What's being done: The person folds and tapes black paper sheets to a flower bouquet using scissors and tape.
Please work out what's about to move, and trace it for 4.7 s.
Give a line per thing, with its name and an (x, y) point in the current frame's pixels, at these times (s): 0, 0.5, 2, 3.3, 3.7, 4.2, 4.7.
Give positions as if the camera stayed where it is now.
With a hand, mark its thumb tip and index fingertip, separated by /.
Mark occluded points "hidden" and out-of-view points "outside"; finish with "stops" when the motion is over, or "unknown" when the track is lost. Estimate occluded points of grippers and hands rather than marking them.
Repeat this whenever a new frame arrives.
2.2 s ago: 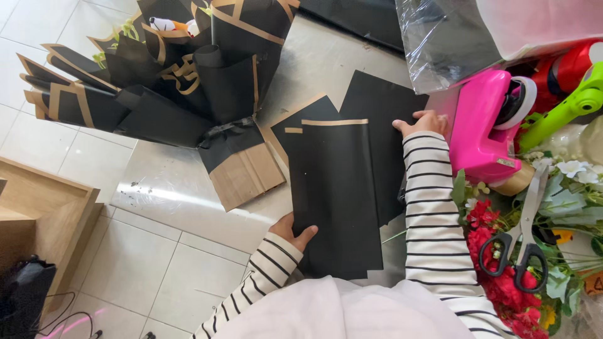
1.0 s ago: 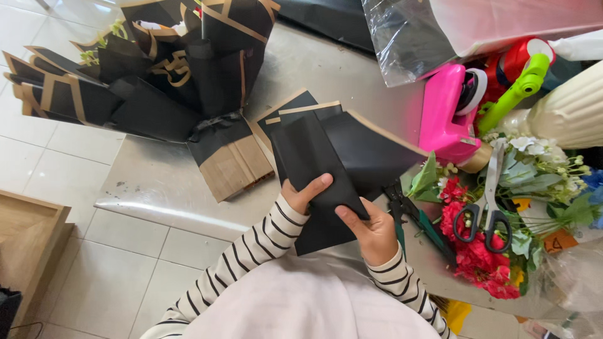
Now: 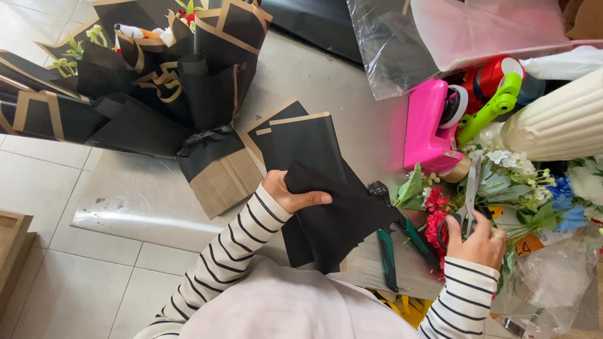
black paper sheet with gold edge: (341, 212) (338, 202) (337, 222) (358, 266) (357, 260) (322, 191) (348, 197)
black-handled scissors: (468, 209) (488, 224) (415, 283) (386, 274) (381, 265) (501, 227) (490, 230)
left hand: (329, 199)/(297, 198) (311, 168)/(311, 157) (325, 199)/(314, 195) (353, 255)/(339, 238) (354, 246)/(346, 233) (308, 136)/(298, 123) (332, 159)/(315, 132)
right hand: (440, 216)/(457, 206) (474, 249)/(509, 227) (447, 314)/(403, 297) (413, 306)/(394, 290) (396, 295)/(385, 287) (484, 239)/(507, 231) (401, 166)/(414, 149)

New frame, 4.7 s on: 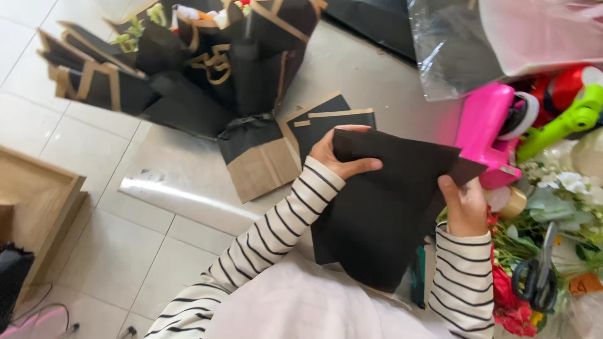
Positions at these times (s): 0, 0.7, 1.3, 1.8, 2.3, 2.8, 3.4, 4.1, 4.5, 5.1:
black paper sheet with gold edge: (386, 202) (438, 204) (407, 294) (343, 247) (354, 238) (394, 218) (426, 179) (419, 171) (419, 163) (423, 192)
black paper sheet with gold edge: (464, 171) (387, 156) stops
left hand: (376, 161)/(362, 130) (457, 244)/(449, 153) (415, 300)/(422, 293) (291, 204)/(289, 202) (352, 193)/(355, 189) (351, 203)/(355, 193) (396, 180)/(398, 140) (395, 167)/(405, 159) (402, 174)/(407, 155) (357, 180)/(388, 104)
right hand: (450, 177)/(466, 161) (489, 232)/(504, 234) (420, 251)/(431, 253) (419, 277)/(413, 262) (396, 281)/(392, 247) (459, 260)/(479, 227) (406, 187)/(418, 180) (417, 182)/(425, 174) (408, 199)/(423, 180) (448, 211)/(480, 206)

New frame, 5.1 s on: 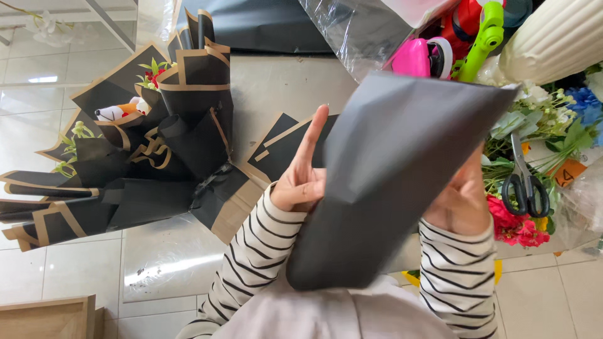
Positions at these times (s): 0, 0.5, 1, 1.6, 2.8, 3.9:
black paper sheet with gold edge: (386, 174) (383, 160) (368, 154) (380, 156) (363, 159) (346, 187)
left hand: (323, 196)/(319, 114) (364, 161)/(369, 138) (350, 149)/(354, 126) (369, 170)/(362, 144) (362, 167)/(351, 142) (358, 177)/(331, 170)
right hand: (417, 178)/(439, 161) (398, 155)/(421, 138) (390, 158)/(387, 140) (376, 172)/(386, 157) (367, 176)/(380, 158) (467, 120)/(494, 65)

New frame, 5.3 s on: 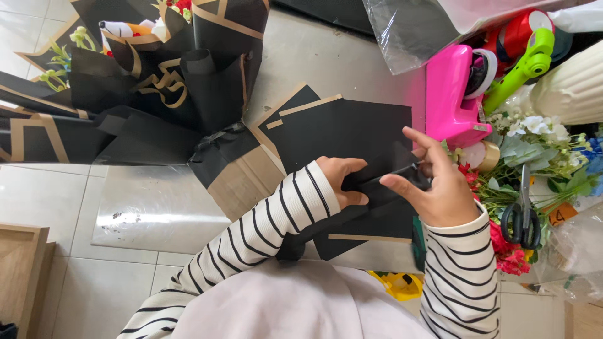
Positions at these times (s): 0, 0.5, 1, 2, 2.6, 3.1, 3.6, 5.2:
black paper sheet with gold edge: (363, 193) (376, 190) (384, 208) (375, 162) (364, 161) (358, 162) (356, 161) (409, 157)
left hand: (365, 195)/(364, 169) (371, 196)/(375, 178) (384, 198)/(395, 183) (372, 172)/(381, 152) (389, 175)/(374, 161) (379, 169)/(368, 160) (375, 168)/(361, 162) (368, 195)/(352, 187)
right hand: (386, 171)/(407, 130) (418, 169)/(428, 169) (457, 156)/(446, 172) (382, 132)/(401, 132) (369, 137)/(392, 139) (395, 144)/(397, 115) (387, 142)/(385, 115) (497, 42)/(511, 98)

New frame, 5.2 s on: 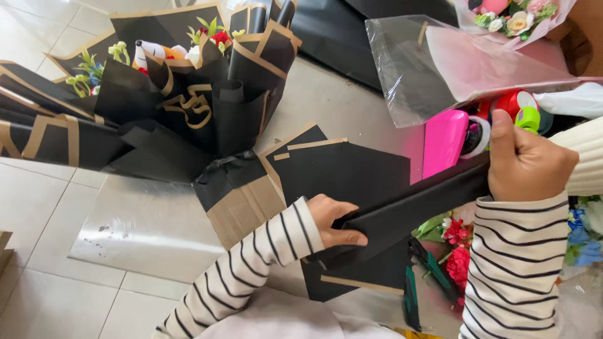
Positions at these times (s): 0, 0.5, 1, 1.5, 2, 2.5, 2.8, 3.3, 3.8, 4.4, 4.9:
black paper sheet with gold edge: (410, 209) (432, 176) (457, 169) (402, 186) (441, 173) (417, 188) (419, 136) (417, 249) (423, 274) (482, 235) (457, 204)
left hand: (367, 241)/(350, 231) (330, 218)/(318, 170) (315, 180)/(298, 144) (424, 200)/(439, 192) (369, 230)/(376, 243) (362, 260)/(373, 261) (359, 200)/(332, 130) (470, 217)/(471, 207) (475, 246)/(426, 247) (498, 242)/(479, 230) (420, 201)/(419, 214)

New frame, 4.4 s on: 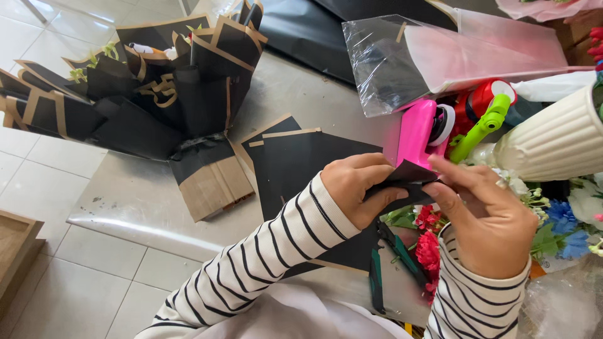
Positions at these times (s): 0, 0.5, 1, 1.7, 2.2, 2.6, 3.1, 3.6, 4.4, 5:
black paper sheet with gold edge: (396, 188) (377, 162) (351, 150) (318, 137) (321, 132) (319, 103) (285, 90) (286, 95) (300, 98) (311, 98)
left hand: (404, 191)/(395, 185) (341, 158)/(351, 177) (359, 199)/(349, 205) (331, 193)/(324, 198) (337, 187)/(330, 193) (354, 172)/(347, 178) (355, 169)/(347, 178) (366, 172)/(360, 174) (355, 170)/(351, 175) (359, 172)/(354, 171)
right hand: (428, 180)/(444, 156) (385, 197)/(397, 201) (350, 210)/(355, 208) (446, 174)/(454, 175) (448, 183)/(444, 185) (437, 185)/(438, 189) (417, 178)/(437, 169) (370, 180)/(408, 163) (365, 185)/(367, 185) (388, 174)/(401, 169)

